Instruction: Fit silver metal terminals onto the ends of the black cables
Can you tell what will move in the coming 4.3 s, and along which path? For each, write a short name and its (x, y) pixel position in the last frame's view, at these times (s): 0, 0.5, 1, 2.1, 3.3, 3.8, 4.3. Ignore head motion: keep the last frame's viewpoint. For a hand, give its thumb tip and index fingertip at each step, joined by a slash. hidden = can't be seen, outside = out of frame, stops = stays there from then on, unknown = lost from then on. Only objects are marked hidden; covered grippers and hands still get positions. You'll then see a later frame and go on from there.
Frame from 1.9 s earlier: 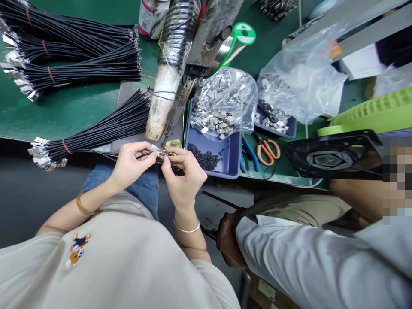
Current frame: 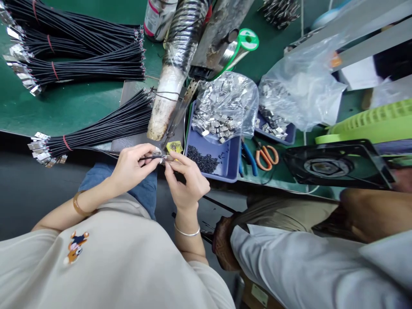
left hand: (158, 159)/(160, 160) (155, 166)/(152, 171) (152, 169)/(154, 170) (158, 161)/(154, 161) (157, 158)/(159, 162) (159, 155)/(159, 158) (159, 152)/(160, 156)
right hand: (167, 164)/(165, 169) (180, 164)/(182, 168) (196, 164)/(188, 170) (168, 160)/(165, 162) (167, 161)/(168, 164) (166, 156)/(167, 160) (167, 154)/(166, 160)

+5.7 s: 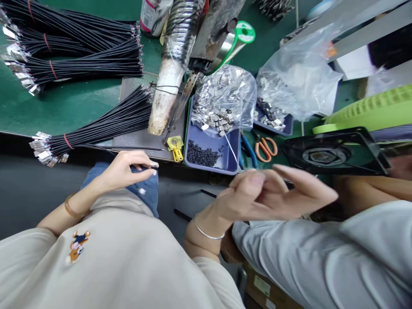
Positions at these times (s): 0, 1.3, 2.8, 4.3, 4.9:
black cable with silver terminal: (111, 152) (101, 157) (109, 155) (109, 153) (111, 151)
thin silver metal pick: (230, 147) (199, 137) (178, 133) hidden hidden
left hand: (153, 169)/(157, 169) (158, 158)/(155, 156) (162, 157)/(159, 160) (160, 150)/(162, 155) (160, 147)/(163, 151)
right hand: (253, 171)/(258, 168) (194, 149)/(201, 157) (167, 160)/(167, 161) (167, 153)/(166, 158) (168, 151)/(166, 158)

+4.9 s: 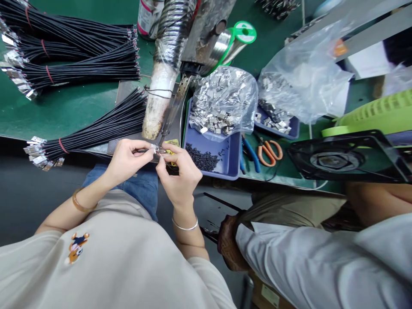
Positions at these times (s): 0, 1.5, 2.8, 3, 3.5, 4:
left hand: (154, 152)/(158, 156) (155, 158)/(156, 156) (151, 168)/(153, 171) (151, 167)/(145, 177) (150, 175)/(157, 178) (154, 170)/(149, 175)
right hand: (162, 156)/(160, 163) (160, 158)/(157, 164) (165, 165)/(163, 164) (166, 165)/(161, 164) (174, 167)/(172, 171) (187, 137)/(187, 138)

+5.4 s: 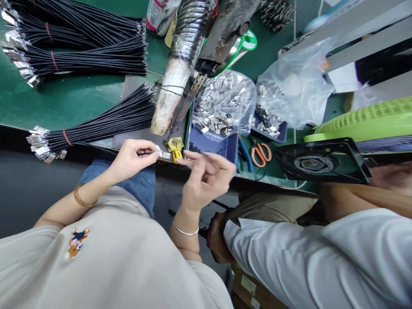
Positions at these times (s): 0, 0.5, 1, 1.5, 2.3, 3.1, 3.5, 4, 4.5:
black cable with silver terminal: (108, 151) (114, 148) (117, 150) (115, 152) (117, 157) stops
bundle of black cables with red band: (94, 130) (94, 130) (94, 130) (94, 130) (84, 117) (93, 120) stops
left hand: (161, 156)/(160, 159) (164, 148)/(164, 151) (164, 148)/(163, 151) (161, 172)/(162, 173) (117, 112)/(105, 103) (112, 102)/(104, 109) stops
right hand: (197, 159)/(198, 156) (169, 150)/(170, 155) (170, 152)/(172, 157) (213, 162)/(211, 163) (208, 121)/(212, 126) (244, 119)/(244, 125) (233, 60)/(235, 66) (233, 50)/(232, 54) (266, 26)/(260, 41)

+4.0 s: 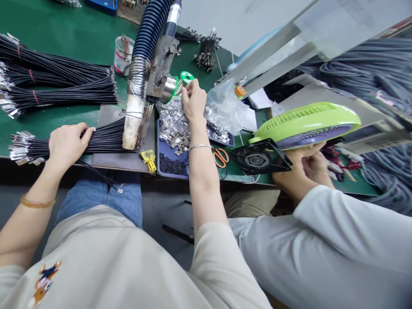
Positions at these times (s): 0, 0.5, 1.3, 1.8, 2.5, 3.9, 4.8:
black cable with silver terminal: (97, 173) (97, 173) (97, 173) (97, 173) (97, 173) (89, 162) (86, 162)
right hand: (181, 88)/(181, 90) (194, 76)/(194, 83) (253, 46)/(247, 54) unknown

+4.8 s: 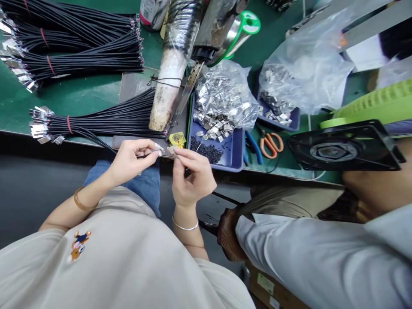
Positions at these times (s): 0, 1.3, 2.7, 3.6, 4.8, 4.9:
left hand: (160, 155)/(160, 157) (164, 157)/(156, 160) (162, 144)/(161, 149) (160, 148)/(161, 154) stops
right hand: (175, 160)/(174, 159) (166, 156)/(163, 156) (169, 150)/(165, 154) (172, 150)/(170, 153) (171, 150)/(169, 155) (170, 151)/(168, 156)

